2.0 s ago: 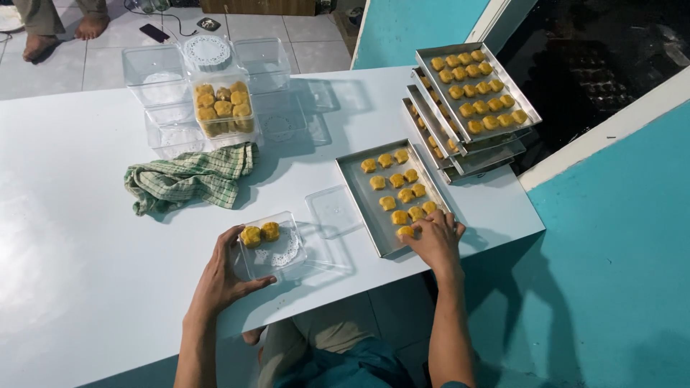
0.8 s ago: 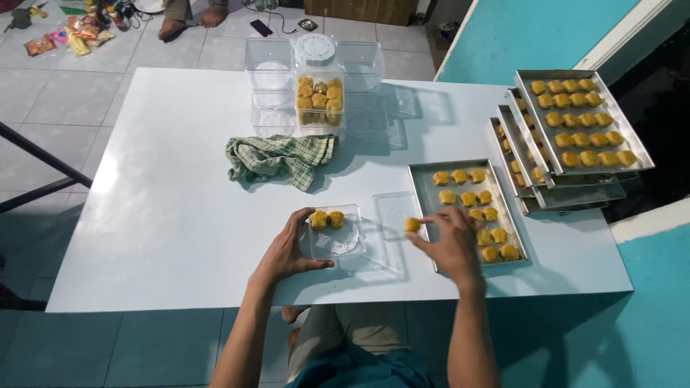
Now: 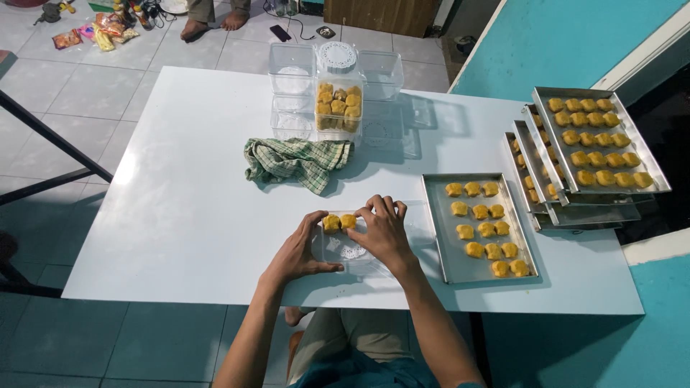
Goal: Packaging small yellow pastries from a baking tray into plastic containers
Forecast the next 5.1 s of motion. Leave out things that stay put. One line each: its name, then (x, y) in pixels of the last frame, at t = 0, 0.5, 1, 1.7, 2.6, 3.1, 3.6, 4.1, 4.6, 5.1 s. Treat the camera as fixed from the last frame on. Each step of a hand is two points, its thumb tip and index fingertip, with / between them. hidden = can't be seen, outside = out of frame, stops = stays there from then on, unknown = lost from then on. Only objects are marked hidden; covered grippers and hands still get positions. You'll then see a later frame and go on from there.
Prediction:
small yellow pastry: (474, 249) (474, 249) (474, 249) hidden (472, 249) (406, 230) (334, 243) stops
right hand: (346, 231)/(359, 220) (348, 232)/(361, 218) (347, 229)/(360, 220) (441, 238)/(451, 231) (469, 257)/(479, 246) (405, 242)/(414, 229) (334, 252)/(340, 238) (335, 251)/(339, 237) (348, 252)/(344, 254) (352, 246)/(350, 252)

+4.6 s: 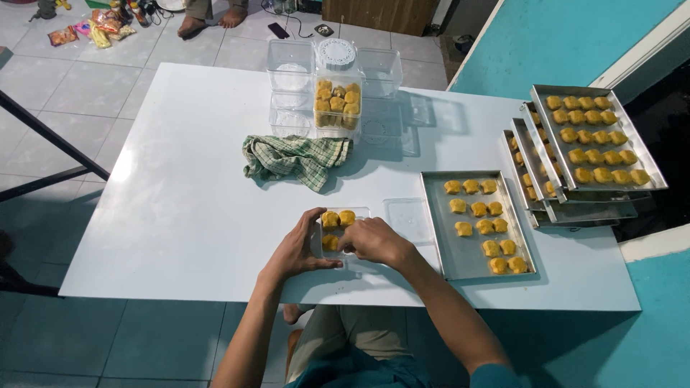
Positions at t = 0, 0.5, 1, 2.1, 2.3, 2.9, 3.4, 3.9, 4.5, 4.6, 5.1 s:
small yellow pastry: (464, 228) (464, 228) (464, 228) (460, 232) (460, 232) (450, 230) (348, 232) (333, 240) stops
right hand: (348, 249)/(344, 250) (352, 242)/(350, 249) (353, 237)/(350, 245) (464, 243)/(468, 229) (462, 243)/(466, 229) (448, 239)/(458, 232) (353, 244)/(355, 228) (338, 246)/(342, 234) stops

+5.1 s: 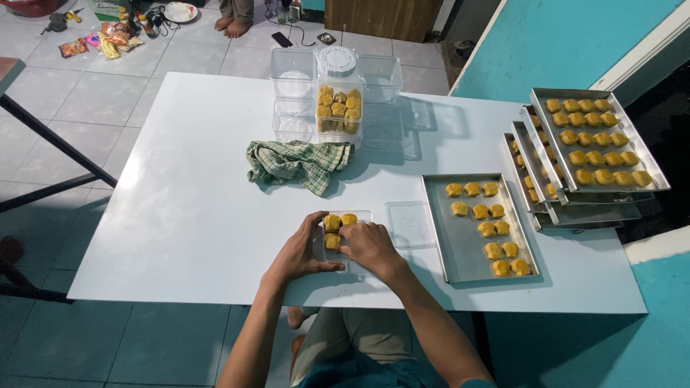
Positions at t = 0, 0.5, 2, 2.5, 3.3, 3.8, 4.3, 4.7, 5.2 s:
small yellow pastry: (459, 209) (459, 209) (455, 217) (365, 233) (350, 242) (335, 240) stops
right hand: (341, 248)/(346, 239) (347, 241)/(349, 232) (452, 223)/(463, 216) (371, 243)/(370, 227) (349, 244)/(365, 245) (340, 248)/(345, 235) stops

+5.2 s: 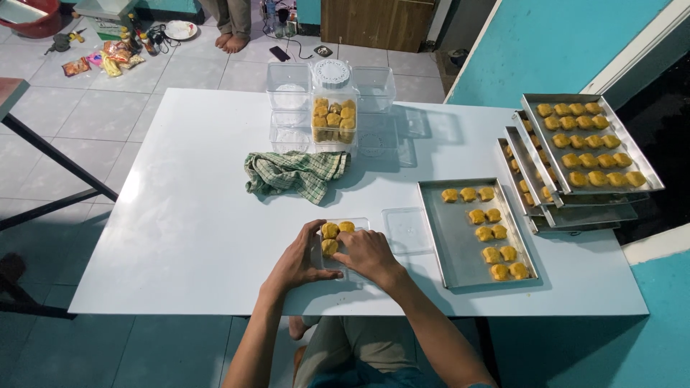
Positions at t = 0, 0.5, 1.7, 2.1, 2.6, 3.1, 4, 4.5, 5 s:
small yellow pastry: (448, 195) (448, 195) (448, 198) (409, 207) (350, 249) stops
right hand: (334, 254)/(339, 241) (350, 248)/(351, 240) (444, 205)/(455, 198) (410, 220)/(413, 207) (353, 258)/(359, 249) (351, 253)/(361, 252) (357, 250)/(361, 253) (370, 238)/(369, 231) (469, 203)/(475, 190)

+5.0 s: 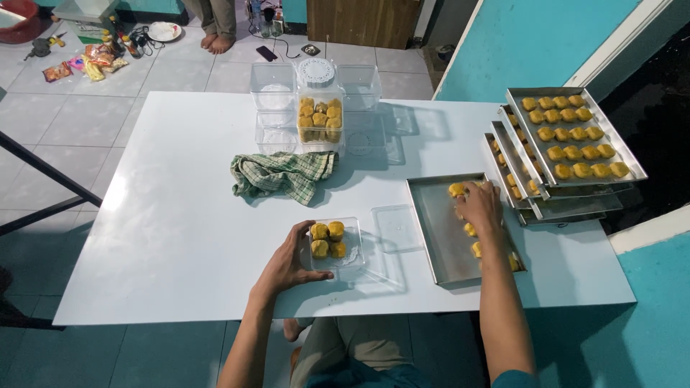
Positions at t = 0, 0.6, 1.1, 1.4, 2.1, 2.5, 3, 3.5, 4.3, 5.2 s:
small yellow pastry: (456, 190) (440, 197) (339, 249) (337, 250) (336, 250) (336, 249) (337, 249) (337, 249) (337, 249) hidden
small yellow pastry: (464, 213) (464, 213) (464, 213) (464, 213) (464, 213) (464, 213) (460, 214) (457, 215) (401, 216) (336, 247)
right hand: (458, 199)/(463, 187) (439, 205)/(448, 196) (345, 259)/(344, 241) (340, 260)/(341, 244) (339, 257)/(345, 243) (342, 255)/(346, 242) (441, 213)/(444, 208) (457, 222)/(466, 209) (401, 230)/(410, 216) (340, 256)/(344, 241)

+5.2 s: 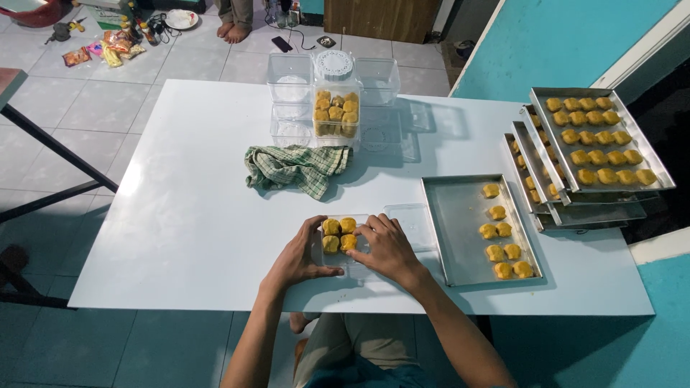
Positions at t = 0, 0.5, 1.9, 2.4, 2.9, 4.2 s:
small yellow pastry: (488, 231) (488, 231) (488, 231) (477, 233) (469, 235) (409, 234)
right hand: (352, 251)/(356, 236) (353, 249)/(357, 236) (403, 242)/(401, 239) (475, 244)/(488, 238) (468, 243)/(481, 231) (413, 242)/(417, 238)

